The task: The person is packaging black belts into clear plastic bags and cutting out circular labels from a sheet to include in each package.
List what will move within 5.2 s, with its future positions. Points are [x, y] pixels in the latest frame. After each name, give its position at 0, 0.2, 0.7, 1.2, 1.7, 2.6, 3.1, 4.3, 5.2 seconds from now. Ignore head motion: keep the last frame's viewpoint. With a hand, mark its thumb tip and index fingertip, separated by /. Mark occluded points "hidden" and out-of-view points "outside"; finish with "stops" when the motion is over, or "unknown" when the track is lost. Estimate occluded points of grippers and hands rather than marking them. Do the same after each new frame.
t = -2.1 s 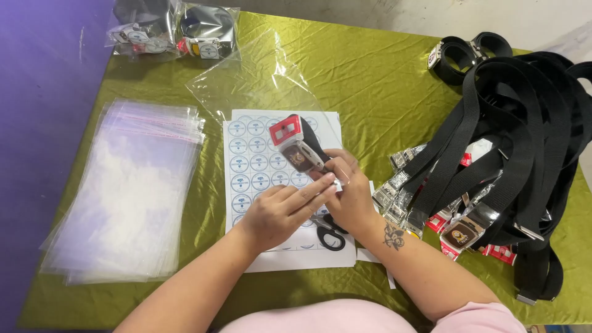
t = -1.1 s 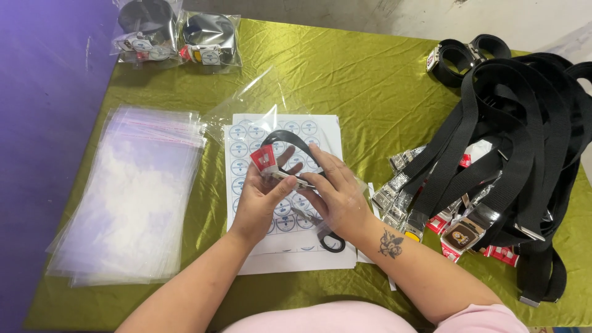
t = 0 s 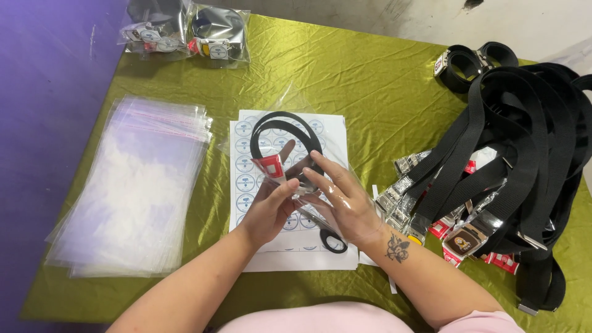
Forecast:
coiled black belt with brown buckle: [285, 151] [291, 150] [295, 154] [297, 153] [297, 148] [304, 147] [289, 124] stops
clear plastic bag: [296, 159] [302, 160] [307, 163] [311, 166] [320, 169] [329, 163] [317, 137] stops
black-handled scissors: [325, 231] [325, 231] [325, 231] [325, 231] [325, 231] [325, 231] [325, 231] [329, 197] [365, 192]
left hand: [293, 179]/[297, 148] [284, 172]/[294, 142] [277, 168]/[278, 141] [293, 177]/[289, 144] [283, 173]/[288, 143] [285, 179]/[291, 173] [257, 161]/[261, 148] [284, 201]/[280, 185] [327, 213]/[327, 188]
right hand: [303, 190]/[303, 170] [307, 186]/[308, 175] [305, 190]/[305, 177] [304, 191]/[302, 173] [310, 184]/[305, 169] [320, 173]/[318, 155] [382, 165]/[374, 162] [331, 213]/[328, 203] [342, 200]/[354, 194]

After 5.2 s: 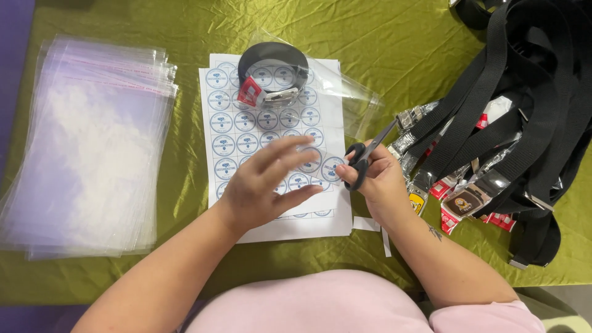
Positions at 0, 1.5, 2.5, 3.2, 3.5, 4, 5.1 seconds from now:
black-handled scissors: [364, 157] [315, 193] [315, 191] [314, 189] [315, 188] [325, 190] [333, 196]
round blue and white label: [310, 161] [298, 155] [300, 157] [301, 158] [299, 158] [292, 174] [299, 190]
round blue and white label: [333, 169] [332, 148] [333, 148] [333, 148] [332, 148] [318, 152] [324, 169]
left hand: [319, 185]/[319, 157] [306, 163]/[308, 167] [303, 165]/[305, 169] [299, 168]/[301, 169] [301, 165]/[303, 166] [292, 163]/[296, 153] [297, 187]/[314, 161]
right hand: [336, 166]/[350, 158] [312, 215]/[300, 194] [308, 211]/[304, 202] [305, 201]/[305, 204] [306, 202]/[309, 206] [324, 208]/[333, 210] [336, 216]/[346, 216]

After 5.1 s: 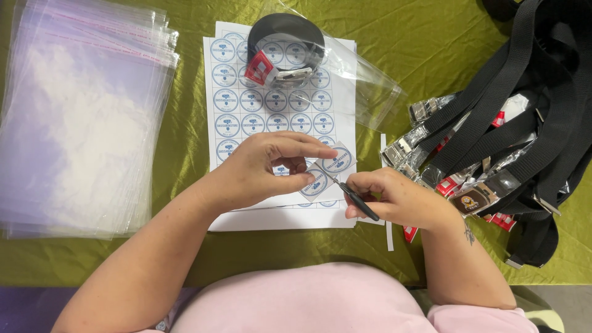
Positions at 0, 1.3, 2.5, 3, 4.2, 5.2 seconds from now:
coiled black belt with brown buckle: [286, 49] [286, 49] [286, 49] [286, 49] [286, 49] [305, 85]
clear plastic bag: [326, 65] [326, 65] [326, 65] [326, 65] [326, 65] [342, 57]
black-handled scissors: [347, 191] [332, 172] stops
round blue and white label: [314, 182] [338, 153] [344, 100] [302, 82] [284, 84] hidden
round blue and white label: [337, 160] hidden [282, 151] hidden hidden hidden
left hand: [312, 179]/[332, 152] [329, 165]/[326, 164] [272, 109]/[256, 60] [274, 113]/[260, 60] [276, 114]/[270, 64] [300, 126]/[302, 111]
right hand: [346, 210]/[355, 210] [345, 159]/[344, 157] [353, 104]/[354, 101] [311, 90]/[311, 70] [302, 94]/[306, 93] [367, 71]/[362, 78]

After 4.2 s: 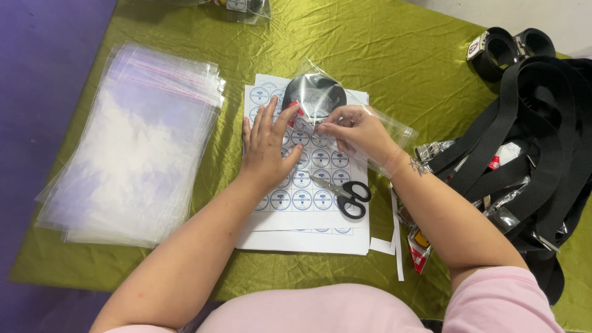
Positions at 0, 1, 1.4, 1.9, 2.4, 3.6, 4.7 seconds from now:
coiled black belt with brown buckle: [314, 100] [326, 123] [338, 122] [338, 160] [339, 159] [327, 152] [355, 134]
clear plastic bag: [342, 115] [357, 104] [377, 81] [375, 119] [374, 122] [345, 121] [354, 130]
left hand: [300, 147]/[299, 106] [321, 156]/[323, 144] [293, 128]/[290, 106] [305, 133]/[308, 124] [297, 127]/[300, 128] [289, 125]/[286, 137] [333, 160]/[323, 130]
right hand: [322, 131]/[326, 130] [377, 115]/[372, 121] [403, 111]/[399, 113] [416, 139]/[410, 139] [416, 140]/[412, 139] [387, 140]/[383, 141] [373, 144]/[371, 131]

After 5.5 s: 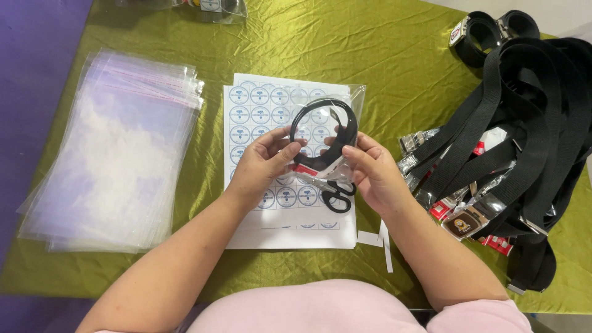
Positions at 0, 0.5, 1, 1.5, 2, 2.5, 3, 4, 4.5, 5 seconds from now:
coiled black belt with brown buckle: [324, 136] [315, 134] [322, 139] [298, 71] outside outside outside stops
clear plastic bag: [325, 132] [315, 134] [321, 140] [298, 70] outside outside outside stops
black belt with yellow buckle: [449, 162] [449, 162] [449, 162] [449, 162] [449, 162] [449, 162] [449, 162] [449, 162] [478, 99] [461, 97]
left hand: [302, 144]/[299, 130] [293, 134]/[286, 120] [293, 130]/[287, 119] [276, 65]/[266, 53] outside [313, 29]/outside [317, 36]/outside [333, 134]/[328, 80] [403, 178]/[411, 120] [388, 148]/[397, 150]
right hand: [341, 147]/[336, 128] [332, 152]/[330, 134] [339, 150]/[339, 132] [353, 140]/[350, 128] [345, 144]/[338, 133] [342, 144]/[336, 133] [341, 146]/[334, 136] [467, 119]/[470, 111] [488, 149]/[492, 83] [503, 114]/[536, 73]

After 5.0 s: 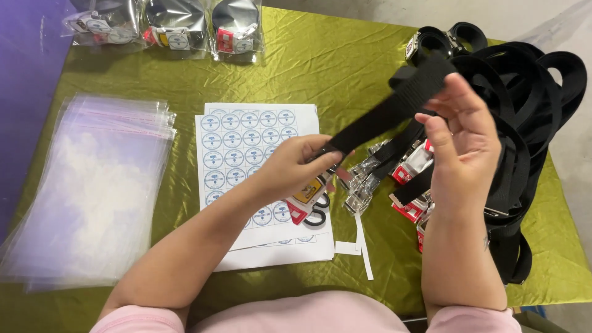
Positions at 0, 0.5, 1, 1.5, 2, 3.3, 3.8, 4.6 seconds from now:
black belt with yellow buckle: [393, 106] [348, 182] [350, 168] [350, 169] [346, 169] [327, 142] [324, 176] [326, 166]
left hand: [340, 158]/[350, 159] [306, 192]/[306, 191] [260, 159]/[264, 166] [259, 160]/[237, 160] [250, 144]/[225, 152] [251, 106]/[260, 110] [317, 172]/[316, 173] [299, 163]/[297, 163]
right hand: [432, 118]/[452, 80] [328, 184]/[332, 177] [365, 160]/[362, 166] [368, 161]/[360, 164] [360, 163]/[356, 167] [360, 145]/[369, 154] [321, 170]/[333, 173] [341, 161]/[349, 161]

